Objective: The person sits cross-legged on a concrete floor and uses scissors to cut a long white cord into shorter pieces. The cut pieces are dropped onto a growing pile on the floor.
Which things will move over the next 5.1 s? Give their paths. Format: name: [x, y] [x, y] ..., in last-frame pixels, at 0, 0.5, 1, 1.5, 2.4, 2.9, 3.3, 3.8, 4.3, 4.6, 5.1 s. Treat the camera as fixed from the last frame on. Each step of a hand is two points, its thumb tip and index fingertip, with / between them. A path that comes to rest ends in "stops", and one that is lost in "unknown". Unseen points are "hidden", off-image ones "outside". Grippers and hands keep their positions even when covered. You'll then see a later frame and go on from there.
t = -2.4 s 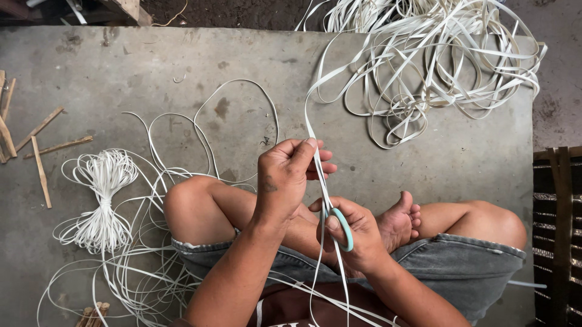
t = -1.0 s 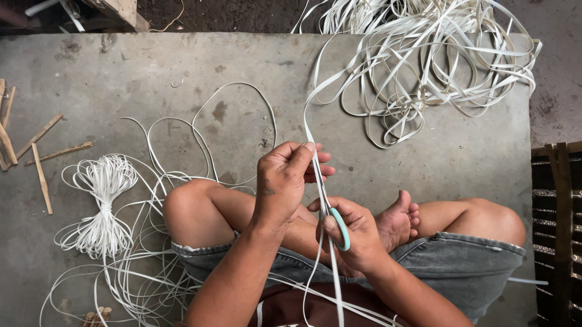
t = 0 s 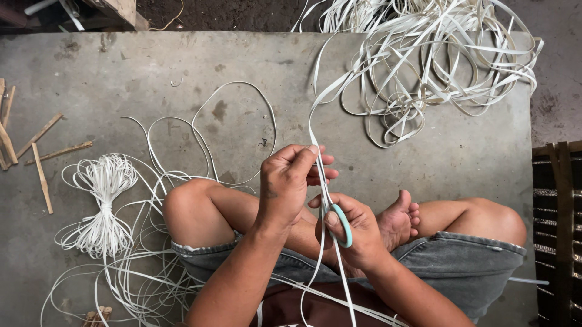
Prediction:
left hand: [310, 147]/[323, 151] [309, 140]/[320, 146] [308, 140]/[320, 145] [307, 137]/[319, 142] [313, 143]/[325, 148] [313, 142]/[323, 148] [311, 142]/[324, 146] [316, 137]/[326, 144] [315, 138]/[326, 142] [315, 135]/[326, 141] [319, 142]/[330, 148]

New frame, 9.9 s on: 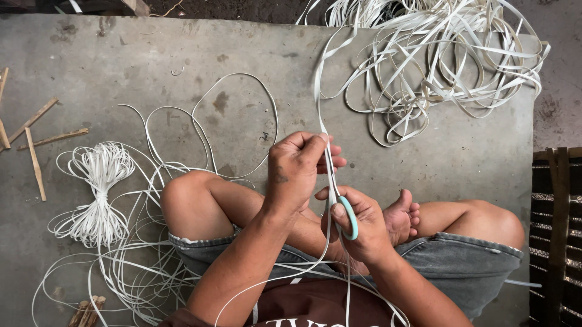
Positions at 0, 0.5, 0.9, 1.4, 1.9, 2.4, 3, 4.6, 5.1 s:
scissors with light blue handles: [337, 202] [336, 203] [336, 203] [336, 204] [337, 203] [336, 203] [335, 207] hidden [390, 112]
long flat white cord: [327, 150] [326, 147] [326, 147] [324, 143] [327, 148] [327, 150] [317, 147] hidden [267, 249]
left hand: [321, 134]/[330, 141] [321, 131]/[330, 139] [321, 133]/[330, 142] [319, 129]/[328, 138] [323, 133]/[330, 143] [323, 136]/[330, 145] [312, 133]/[321, 139] [69, 316]/[46, 283] [381, 202]/[379, 167]
right hand: [334, 206]/[320, 197] [335, 208]/[319, 198] [335, 208]/[319, 200] [334, 207]/[319, 199] [336, 207]/[319, 197] [334, 207]/[319, 198] [335, 223]/[322, 204] unknown

